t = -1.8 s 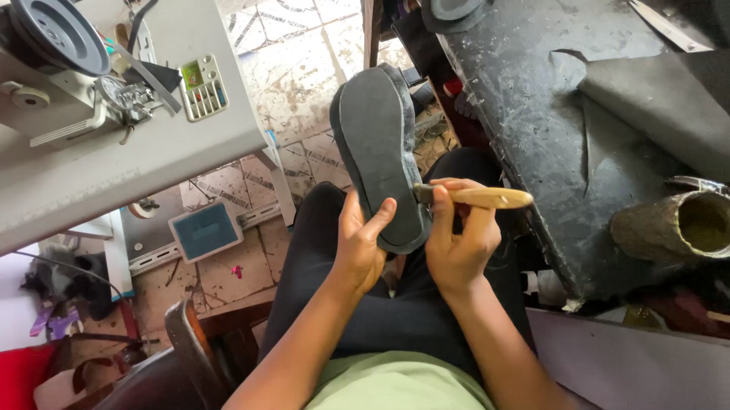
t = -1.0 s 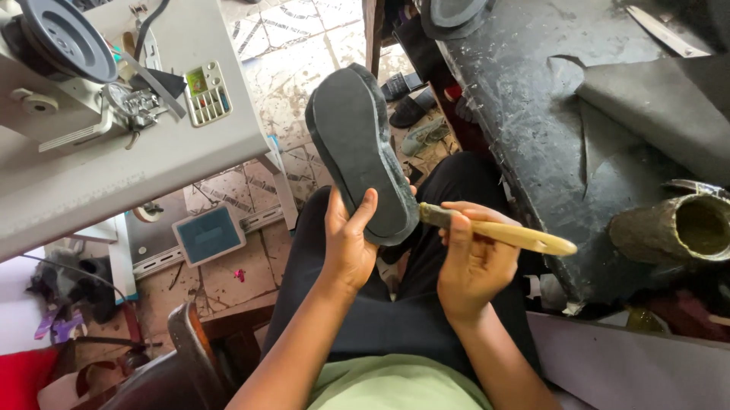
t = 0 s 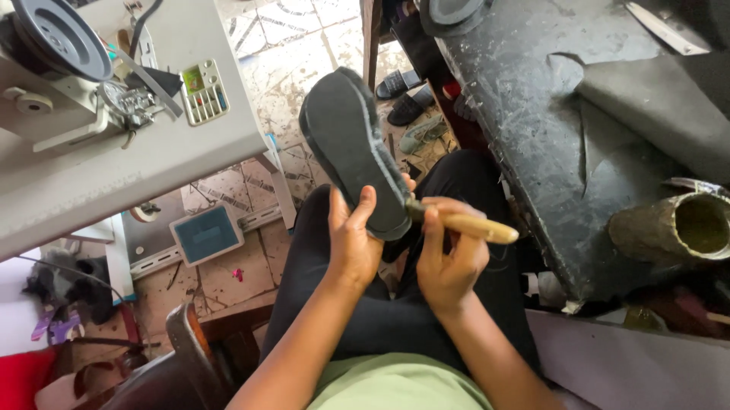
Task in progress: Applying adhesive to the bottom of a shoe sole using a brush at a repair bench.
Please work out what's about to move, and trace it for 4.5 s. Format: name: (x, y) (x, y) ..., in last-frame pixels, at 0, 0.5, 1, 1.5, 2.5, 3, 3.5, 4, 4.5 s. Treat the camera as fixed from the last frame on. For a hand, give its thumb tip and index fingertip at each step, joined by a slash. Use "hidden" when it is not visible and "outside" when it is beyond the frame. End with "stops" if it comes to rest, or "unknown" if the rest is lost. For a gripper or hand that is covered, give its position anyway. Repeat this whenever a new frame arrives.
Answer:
black shoe sole: (355, 154) (358, 166) (359, 166) (360, 161) (385, 166) (384, 180) (388, 192) stops
wooden-handled glue brush: (461, 221) (496, 225) (477, 215) (473, 236) (523, 232) (493, 247) (496, 238) (504, 234) (485, 253)
left hand: (370, 184)/(370, 163) (381, 192)/(367, 162) (386, 195)/(372, 167) (387, 187)/(368, 156) (398, 191)/(404, 174) (387, 191)/(402, 176) (389, 195)/(412, 185) stops
right hand: (431, 210)/(439, 207) (461, 217)/(473, 206) (446, 205)/(453, 201) (440, 219)/(449, 223) (501, 225)/(502, 210) (476, 253)/(486, 233) (479, 238)/(491, 230) (489, 233)/(503, 227) (467, 256)/(475, 250)

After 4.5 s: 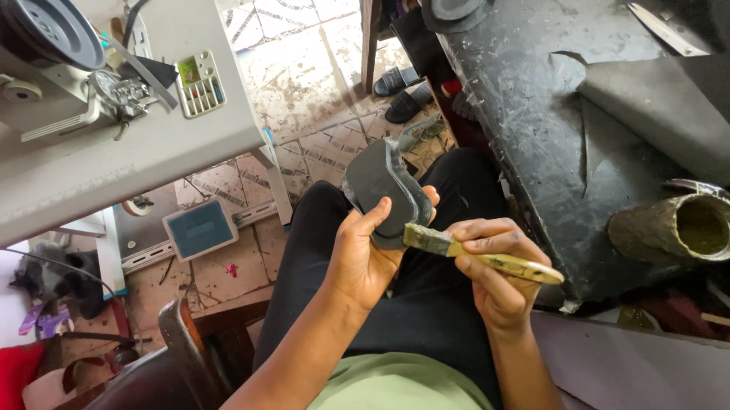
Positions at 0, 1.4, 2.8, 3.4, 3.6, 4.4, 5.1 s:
black shoe sole: (386, 191) (385, 199) (393, 177) (412, 177) (399, 171) (413, 184) (426, 189)
wooden-handled glue brush: (481, 254) (502, 239) (535, 220) (587, 127) (701, 84) outside outside
left hand: (387, 196)/(411, 187) (388, 201)/(409, 191) (404, 212)/(413, 186) (412, 234)/(420, 198) (410, 233)/(415, 191) (419, 222)/(400, 171) (429, 215)/(408, 171)
right hand: (463, 258)/(472, 251) (487, 246)/(491, 241) (518, 218)/(524, 212) (562, 115)/(581, 105) (689, 116)/(703, 110) outside (713, 210)/outside

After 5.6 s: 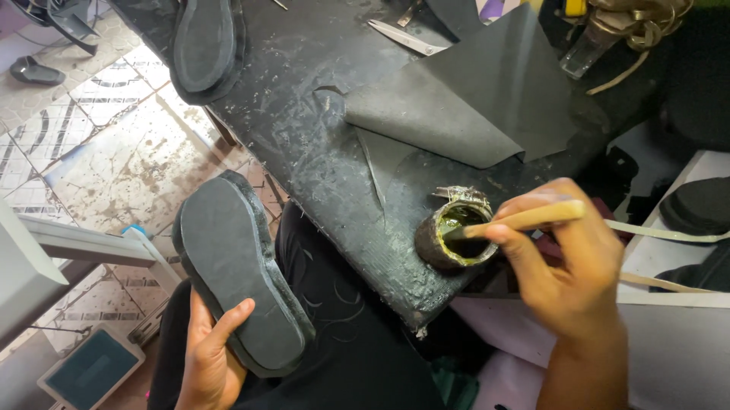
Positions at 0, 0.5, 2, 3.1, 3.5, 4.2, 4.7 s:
black shoe sole: (243, 273) (242, 275) (232, 295) (213, 299) (210, 300) (188, 308) (161, 324)
wooden-handled glue brush: (513, 221) (481, 213) (505, 214) (532, 240) (581, 209) (324, 328) (302, 395)
left hand: (245, 306)/(222, 258) (243, 307)/(221, 257) (232, 326)/(207, 270) (199, 323)/(197, 280) (194, 326)/(192, 278) (190, 337)/(179, 290) (163, 335)/(182, 310)
right hand: (489, 223)/(505, 216) (453, 208)/(476, 216) (484, 211)/(502, 201) (557, 216)/(550, 241) (628, 190)/(616, 226) (341, 323)/(326, 311) (302, 388)/(303, 369)

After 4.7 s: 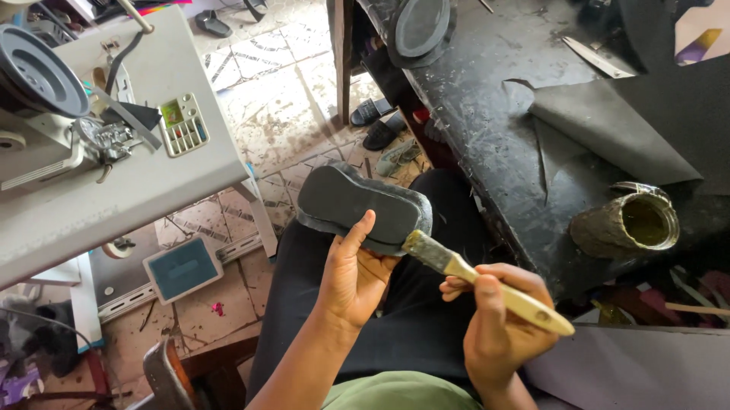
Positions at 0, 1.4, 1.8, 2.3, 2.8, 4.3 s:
wooden-handled glue brush: (486, 282) (503, 264) (501, 256) (509, 241) (517, 228) (516, 250)
right hand: (491, 275)/(488, 265) (492, 264)/(496, 246) (488, 253)/(491, 236) (499, 242)/(500, 227) (513, 230)/(502, 219) (488, 239)/(505, 229)

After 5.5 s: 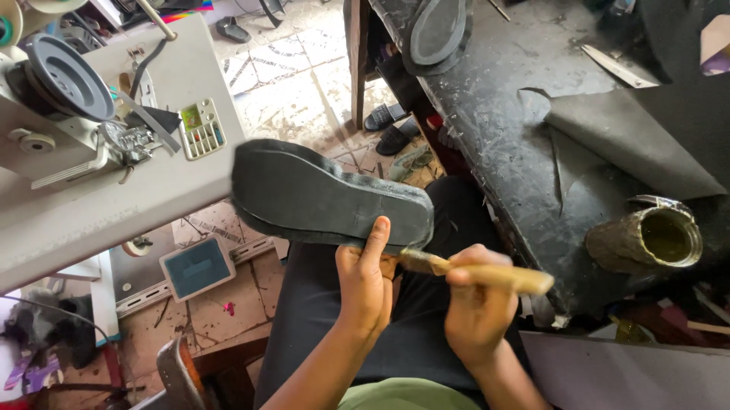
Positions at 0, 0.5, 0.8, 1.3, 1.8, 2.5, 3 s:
black shoe sole: (331, 198) (342, 208) (346, 210) stops
wooden-handled glue brush: (474, 271) (524, 257) (465, 288) (481, 279) (460, 285) (494, 270) (474, 281)
left hand: (380, 222)/(392, 215) (367, 214)/(387, 204) (370, 220)/(387, 212) stops
right hand: (455, 271)/(461, 265) (499, 247)/(511, 239) (440, 273)/(461, 268) (460, 256)/(477, 256) (435, 263)/(444, 274) (467, 254)/(489, 251) (446, 266)/(460, 265)

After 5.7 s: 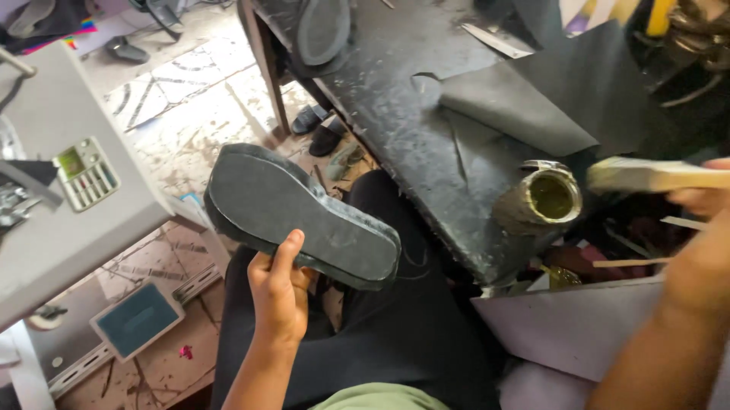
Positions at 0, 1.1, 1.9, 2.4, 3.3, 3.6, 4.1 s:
black shoe sole: (302, 219) (376, 230) (380, 236) (371, 236) (347, 234) (339, 230) (324, 237)
wooden-handled glue brush: (667, 175) (597, 195) (632, 180) (649, 199) (593, 197) (569, 196) (488, 289)
left hand: (296, 235)/(300, 227) (359, 243)/(367, 239) (360, 241)/(369, 233) (354, 246)/(365, 239) (340, 244)/(339, 226) (336, 240)/(337, 228) (334, 244)/(333, 226)
right hand: (676, 173)/(666, 171) (587, 208)/(593, 200) (601, 178)/(616, 177) (670, 181)/(671, 185) outside (596, 207)/(571, 204) (473, 280)/(478, 272)

